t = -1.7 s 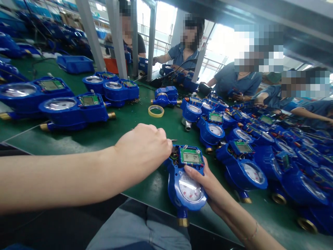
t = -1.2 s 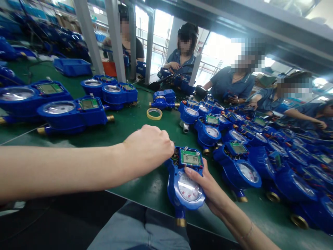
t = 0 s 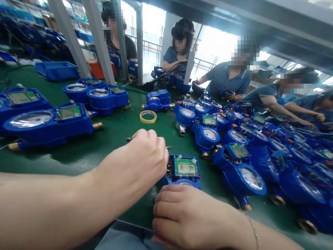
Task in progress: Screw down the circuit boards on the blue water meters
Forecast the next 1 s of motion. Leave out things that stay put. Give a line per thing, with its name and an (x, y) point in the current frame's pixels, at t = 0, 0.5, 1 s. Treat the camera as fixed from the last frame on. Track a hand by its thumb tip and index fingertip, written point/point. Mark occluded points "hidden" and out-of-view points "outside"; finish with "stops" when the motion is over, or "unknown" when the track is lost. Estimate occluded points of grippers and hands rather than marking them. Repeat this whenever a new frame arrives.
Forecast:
small dark wire cutters: (151, 144) (145, 133) (152, 125)
left hand: (150, 156)/(154, 159) (157, 150)/(163, 153) (164, 155)/(163, 148)
right hand: (156, 242)/(167, 231) (151, 240)/(149, 225) (158, 244)/(163, 232)

